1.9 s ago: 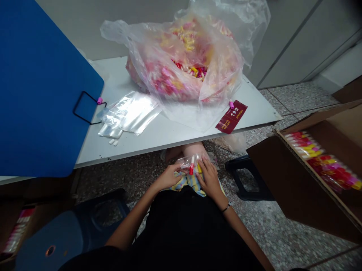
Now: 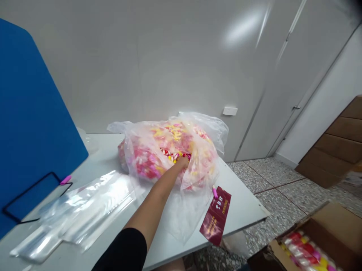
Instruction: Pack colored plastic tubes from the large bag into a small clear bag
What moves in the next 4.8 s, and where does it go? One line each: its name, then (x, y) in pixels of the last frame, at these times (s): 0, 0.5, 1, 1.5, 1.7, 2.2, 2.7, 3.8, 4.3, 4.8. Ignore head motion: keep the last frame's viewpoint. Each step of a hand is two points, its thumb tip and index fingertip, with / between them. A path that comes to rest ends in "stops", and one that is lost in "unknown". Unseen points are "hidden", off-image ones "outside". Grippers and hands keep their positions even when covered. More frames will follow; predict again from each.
yellow and white tube: hidden hidden hidden (146, 249) outside outside outside outside outside outside
yellow and white tube: hidden hidden (167, 191) (156, 210) (155, 214) stops

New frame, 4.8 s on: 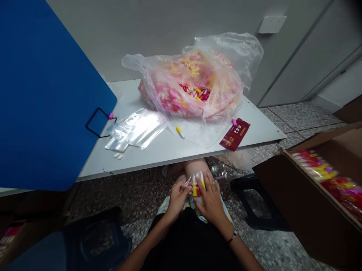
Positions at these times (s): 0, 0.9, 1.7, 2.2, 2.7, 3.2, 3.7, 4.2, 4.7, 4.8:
small clear bag with tubes: (200, 182) (198, 182) (202, 173) (204, 176) (203, 176) (206, 174) (210, 172) (213, 174) (221, 168) (220, 173)
yellow and white tube: (195, 187) (192, 186) (199, 167) (207, 170) (203, 168) (207, 172) (210, 167) (213, 168) (221, 167) (218, 171)
left hand: (193, 186)/(189, 189) (188, 190)/(185, 192) (197, 163)/(200, 162) (204, 162)/(205, 165) (200, 158)/(197, 165) (203, 161)/(204, 165) (207, 175)/(209, 175) (208, 198)/(212, 185) (202, 178)/(201, 175) (199, 176)/(199, 175)
right hand: (196, 196)/(197, 178) (192, 198)/(196, 178) (213, 164)/(207, 164) (213, 168)/(205, 171) (211, 164)/(209, 175) (215, 159)/(209, 168) (221, 160)/(212, 162) (218, 166)/(213, 170) (220, 170)/(221, 167) (217, 173)/(219, 169)

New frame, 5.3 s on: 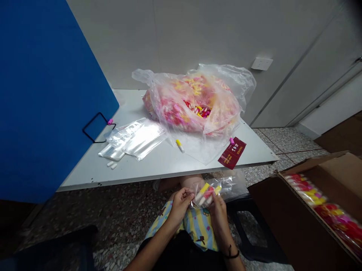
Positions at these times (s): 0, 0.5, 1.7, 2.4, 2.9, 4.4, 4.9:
small clear bag with tubes: (212, 190) (212, 191) (203, 193) (209, 194) (211, 193) (204, 199) (206, 200)
yellow and white tube: (215, 193) (211, 194) (203, 193) (208, 191) (209, 190) (207, 196) (209, 194)
left hand: (196, 194)/(193, 193) (195, 198)/(195, 192) (193, 200)/(193, 193) (198, 204)/(200, 198) (207, 213)/(205, 198) (201, 204)/(202, 203) (203, 205)/(204, 201)
right hand: (211, 193)/(209, 191) (211, 197)/(210, 195) (208, 209)/(216, 191) (213, 216)/(214, 201) (216, 215)/(222, 197) (206, 214)/(200, 206) (209, 217)/(201, 209)

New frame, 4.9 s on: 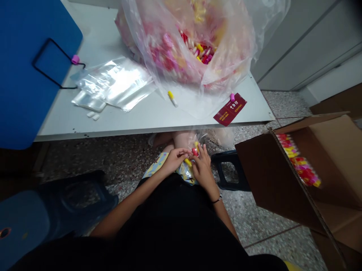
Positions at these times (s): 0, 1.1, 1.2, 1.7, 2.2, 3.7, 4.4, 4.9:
small clear bag with tubes: (194, 152) (195, 152) (195, 152) (196, 153) (198, 150) (192, 159) (194, 160) (196, 160)
yellow and white tube: (197, 147) (197, 150) (195, 150) (198, 148) (201, 146) (196, 161) (198, 162) (198, 162)
left hand: (190, 155)/(192, 153) (193, 163)/(191, 162) (193, 162)/(191, 160) (194, 161)/(193, 162) (193, 159)/(193, 161) (193, 149)/(192, 145) (195, 153)/(193, 157) (197, 157)/(192, 163)
right hand: (195, 164)/(188, 158) (203, 151)/(201, 148) (203, 151)/(199, 150) (210, 149)/(203, 148) (204, 147)/(203, 145) (202, 148)/(198, 145) (203, 151)/(200, 156) (204, 151)/(199, 154)

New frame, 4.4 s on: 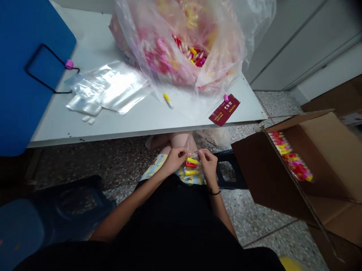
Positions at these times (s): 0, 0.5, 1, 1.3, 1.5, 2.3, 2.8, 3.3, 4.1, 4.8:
small clear bag with tubes: (191, 160) (193, 160) (192, 164) (192, 160) (190, 165) (200, 163) (198, 167) (198, 166) (181, 157) (181, 150)
yellow and white tube: (195, 162) (195, 162) (195, 161) (195, 160) (191, 162) (198, 166) (198, 170) (197, 173) (181, 162) (180, 157)
yellow and white tube: (168, 101) (168, 101) (168, 101) (168, 101) (168, 101) (168, 101) (168, 101) (168, 101) (168, 101) (206, 104)
left hand: (192, 153)/(190, 158) (194, 157)/(189, 163) (194, 159)/(190, 162) (191, 155)/(188, 161) (189, 153)/(188, 160) (196, 164)/(195, 168) (196, 162)/(192, 169) (197, 164)/(193, 170) (177, 154)/(180, 157) (179, 139)/(185, 145)
right hand: (200, 151)/(196, 156) (200, 151)/(196, 154) (196, 152)/(192, 158) (200, 149)/(195, 153) (193, 154)/(192, 156) (211, 146)/(207, 155) (207, 148)/(202, 153) (211, 144)/(210, 150) (175, 103)/(173, 101) (205, 106)/(212, 90)

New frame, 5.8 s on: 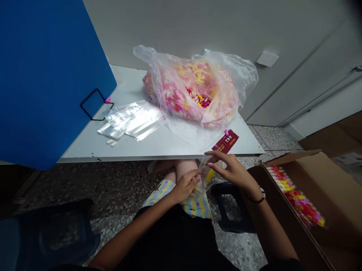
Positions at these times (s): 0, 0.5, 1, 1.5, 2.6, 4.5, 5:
small clear bag with tubes: (205, 174) (205, 175) (194, 182) (196, 186) (197, 179) (201, 175) (196, 180)
yellow and white tube: hidden hidden (194, 188) (204, 191) (206, 182) (208, 180) (204, 183)
yellow and white tube: (209, 178) (208, 179) (197, 172) (193, 182) (194, 179) (192, 172) (191, 173)
left hand: (200, 178)/(205, 167) (204, 186)/(205, 170) (192, 171)/(185, 158) (177, 166)/(177, 160) (182, 178)/(188, 172) unknown
right hand: (210, 164)/(204, 154) (221, 157)/(219, 151) (203, 189)/(202, 189) (208, 187)/(207, 185) (214, 177)/(213, 172) (215, 174)/(213, 173) (210, 179)/(210, 177)

